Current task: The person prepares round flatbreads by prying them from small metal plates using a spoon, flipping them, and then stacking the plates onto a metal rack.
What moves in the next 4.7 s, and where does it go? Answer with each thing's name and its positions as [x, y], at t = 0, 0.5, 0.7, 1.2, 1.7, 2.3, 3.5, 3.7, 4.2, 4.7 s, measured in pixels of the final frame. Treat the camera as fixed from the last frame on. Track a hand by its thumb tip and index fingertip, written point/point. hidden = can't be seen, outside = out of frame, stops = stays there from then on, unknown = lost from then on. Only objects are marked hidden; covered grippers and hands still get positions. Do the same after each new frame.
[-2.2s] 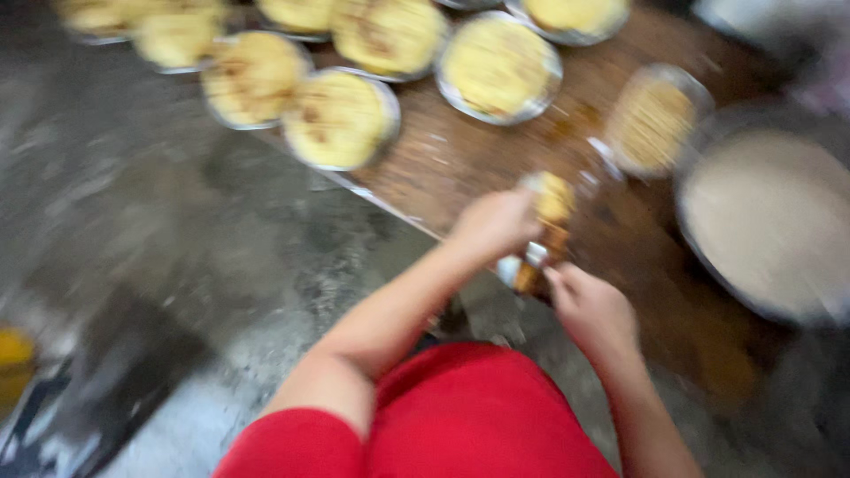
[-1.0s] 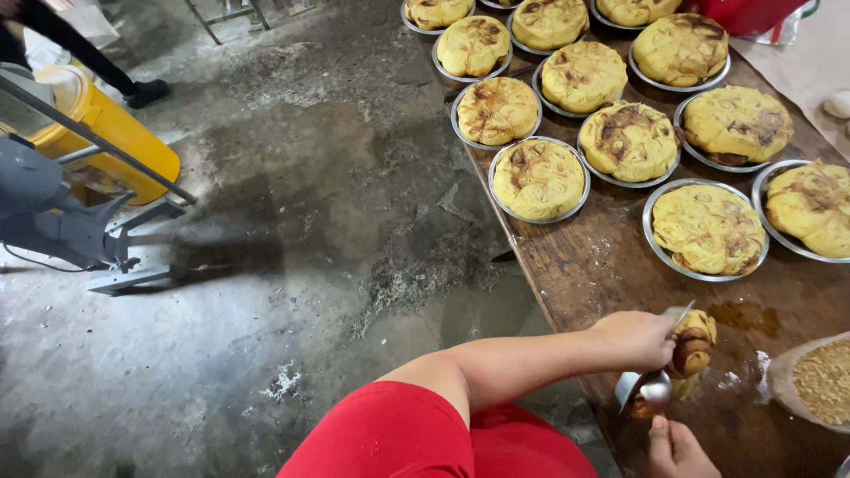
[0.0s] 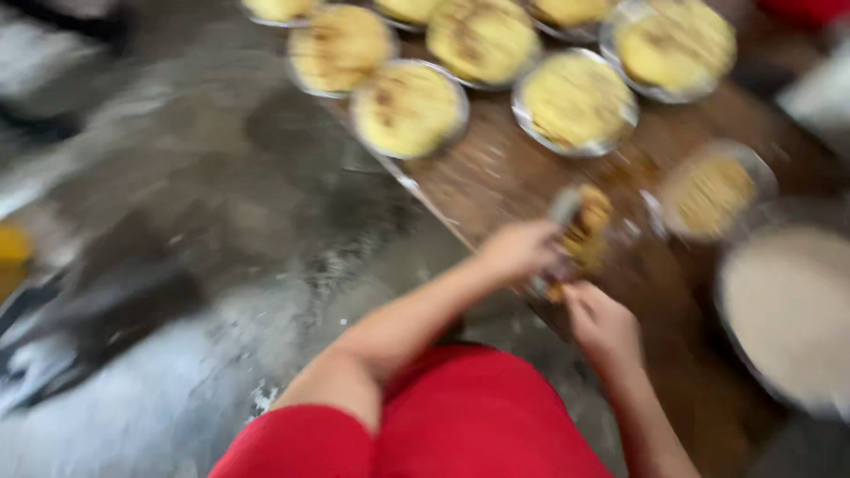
round flatbread with browned swirls: [586, 232] [583, 253] [583, 245] [579, 233] [576, 238] [574, 239] [580, 253] [577, 258] [576, 255] [584, 277]
small round metal plate: [560, 215] [561, 237] [559, 225] [552, 223] [551, 225] [544, 222] [545, 235] [546, 240] [533, 235] [559, 255]
metal spoon: [559, 272] [554, 295] [559, 283] [567, 267] [563, 277] [555, 280] [560, 295] [556, 307] [563, 306] [606, 273]
left hand: [557, 261]/[551, 248] [558, 249]/[556, 247] [554, 242]/[551, 237] [559, 270]/[547, 263] [559, 257]/[547, 250] [547, 270]/[541, 246] [545, 273]/[541, 265] [545, 262]/[541, 257] [530, 276]/[520, 262] [534, 288]/[526, 274]
right hand: [570, 293]/[573, 293] [567, 309]/[572, 316] [569, 302]/[577, 314] [574, 288]/[582, 299] [569, 299]/[574, 308] [562, 298]/[568, 305] [574, 318]/[581, 327] [569, 327]/[576, 337] [575, 327]/[592, 331] [563, 316]/[622, 269]

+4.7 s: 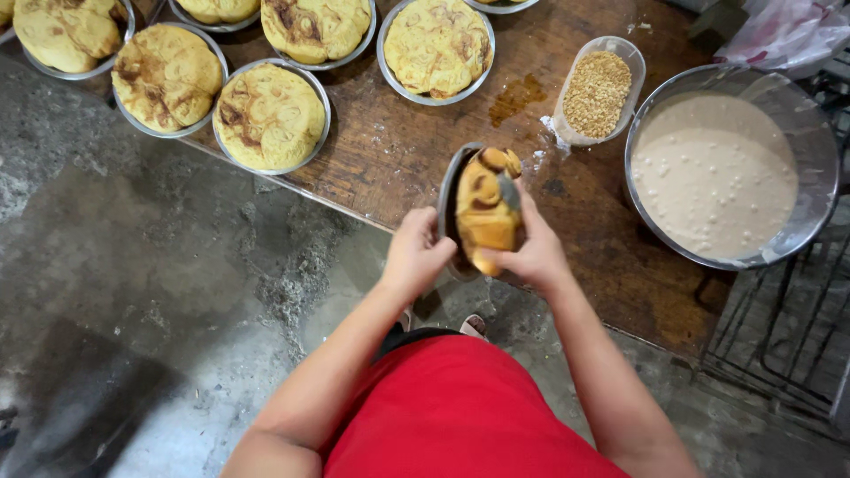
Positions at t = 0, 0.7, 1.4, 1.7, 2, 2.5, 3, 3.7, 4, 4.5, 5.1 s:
round flatbread with browned swirls: [487, 208] [502, 225] [722, 407] outside outside outside outside hidden hidden hidden hidden
small round metal plate: [450, 199] [434, 198] [716, 278] outside outside outside outside hidden hidden hidden hidden
metal spoon: [509, 194] [647, 333] outside outside outside outside outside [755, 315] [512, 210] [491, 209] [504, 207]
round yellow flatbread: hidden hidden hidden hidden hidden hidden hidden [464, 170] [463, 178] [491, 190] [502, 197]
small round metal plate: hidden hidden hidden outside outside outside hidden [410, 165] [438, 178] [468, 182] [482, 179]
left hand: [448, 238]/[436, 228] [426, 236]/[436, 217] [589, 300]/[614, 289] outside unknown
right hand: [485, 252]/[523, 183] [574, 242]/[559, 228] outside outside outside outside outside [721, 343]/[673, 306] [521, 241]/[517, 232] [506, 230]/[510, 223] [521, 226]/[522, 221]

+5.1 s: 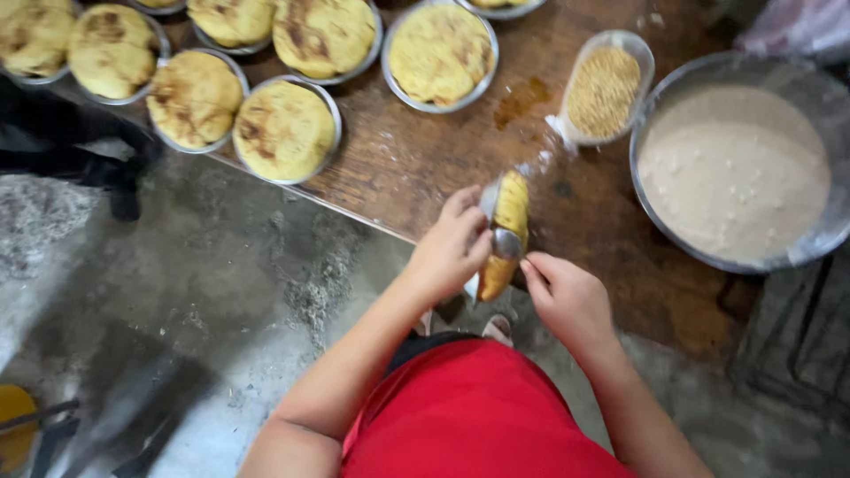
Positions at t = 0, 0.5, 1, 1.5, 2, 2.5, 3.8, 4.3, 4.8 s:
metal spoon: [507, 244] [515, 187] [523, 175] [537, 209] [512, 221] [512, 222] [574, 234] hidden hidden
round yellow flatbread: [506, 232] [507, 205] [511, 198] [531, 215] [517, 209] [507, 206] [516, 229] [521, 227] [515, 233]
small round metal plate: [486, 212] [490, 172] [496, 161] [517, 197] [499, 191] [494, 188] [503, 198] [514, 190] [519, 193]
left hand: [489, 237]/[482, 227] [491, 206]/[487, 196] [496, 202]/[495, 183] [505, 247]/[492, 233] [486, 231]/[480, 224] [484, 225]/[478, 218] [489, 224]/[481, 220] [496, 217]/[486, 209] [498, 222]/[491, 216]
right hand: [524, 264]/[527, 257] [530, 199]/[535, 197] [532, 187]/[536, 187] [552, 229]/[559, 221] [530, 239]/[534, 235] [536, 249]/[541, 241] [582, 268]/[584, 262] outside [574, 413]/[581, 402]

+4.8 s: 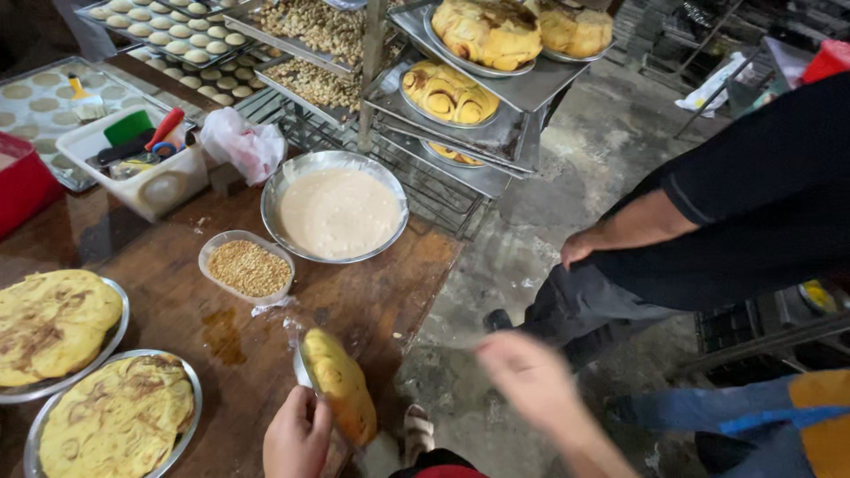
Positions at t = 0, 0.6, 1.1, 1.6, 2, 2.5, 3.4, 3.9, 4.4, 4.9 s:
metal spoon: hidden [379, 377] [357, 386] [340, 383] [352, 373] [351, 373] [381, 387] [408, 354] [387, 366] [365, 379]
round yellow flatbread: [340, 385] [350, 388] [345, 381] [336, 385] [352, 376] [354, 372] [372, 379] [354, 386] [347, 390] [352, 374]
small round metal plate: [304, 374] [325, 374] [319, 367] [303, 364] [318, 356] [323, 359] [347, 370] [324, 378] [306, 387] [323, 374]
left hand: [324, 399]/[316, 405] [339, 394]/[328, 394] [337, 387]/[325, 390] [319, 391]/[309, 390] [344, 376]/[329, 385] [346, 395]/[333, 390] [371, 398]/[360, 399] [346, 408]/[339, 397] [332, 419]/[320, 404] [349, 407]/[337, 405]
right hand: [489, 363]/[482, 356] [406, 388]/[406, 382] [377, 390]/[380, 383] [356, 392]/[361, 390] [374, 382]/[384, 384] [372, 382]/[379, 383] [399, 390]/[402, 382] [435, 365]/[436, 361] [718, 317]/[720, 303] [399, 387]/[384, 366]

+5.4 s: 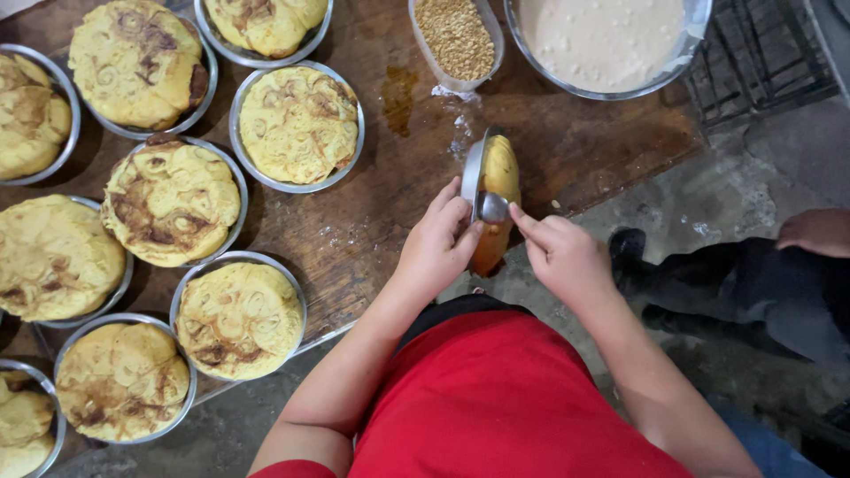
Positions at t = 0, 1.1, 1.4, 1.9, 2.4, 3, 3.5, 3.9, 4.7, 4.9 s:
metal spoon: [493, 208] [485, 211] [497, 200] [502, 204] [490, 225] [488, 209] [492, 228] [494, 236] [535, 219] [528, 234]
round yellow flatbread: [497, 199] [490, 200] [500, 186] [503, 184] [495, 201] [493, 189] [493, 197] [498, 201] [530, 201] [529, 203]
small round metal plate: [473, 179] [463, 169] [473, 166] [476, 167] [469, 178] [470, 166] [469, 176] [478, 173] [511, 183] [508, 182]
left hand: [480, 226]/[470, 218] [468, 214]/[459, 199] [490, 223]/[480, 211] [488, 218]/[476, 215] [482, 213]/[471, 212] [482, 216]/[475, 215] [477, 208]/[466, 208] [484, 215]/[469, 209] [526, 219]/[517, 218] [524, 213]/[513, 213]
right hand: [527, 236]/[508, 204] [513, 246]/[500, 217] [524, 239]/[515, 202] [531, 237]/[520, 206] [516, 250]/[500, 220] [517, 237]/[502, 206] [519, 256]/[498, 228] [522, 264]/[502, 236] [571, 233]/[547, 215] [565, 246]/[543, 228]

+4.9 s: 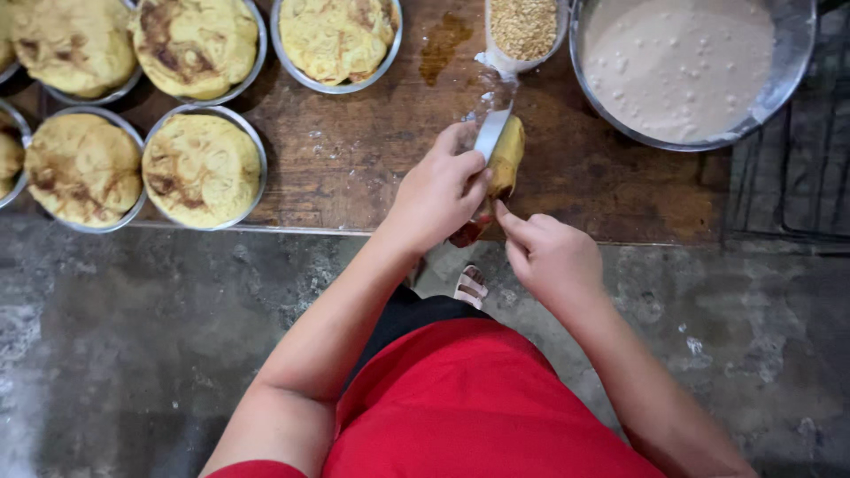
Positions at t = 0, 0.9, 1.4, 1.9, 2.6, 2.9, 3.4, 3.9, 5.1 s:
round yellow flatbread: [501, 173] [488, 166] [498, 151] [485, 175] [504, 167] [502, 172] [508, 177] [506, 172] [464, 165]
small round metal plate: [489, 139] [471, 127] [472, 133] [461, 144] [484, 138] [480, 141] [494, 143] [489, 136] [429, 153]
left hand: [489, 178]/[481, 174] [474, 154]/[465, 155] [471, 187]/[462, 181] [470, 167]/[456, 174] [477, 188]/[471, 180] [478, 182]/[472, 179] [481, 183]/[478, 177] [477, 179]/[476, 172] [443, 174]/[445, 175]

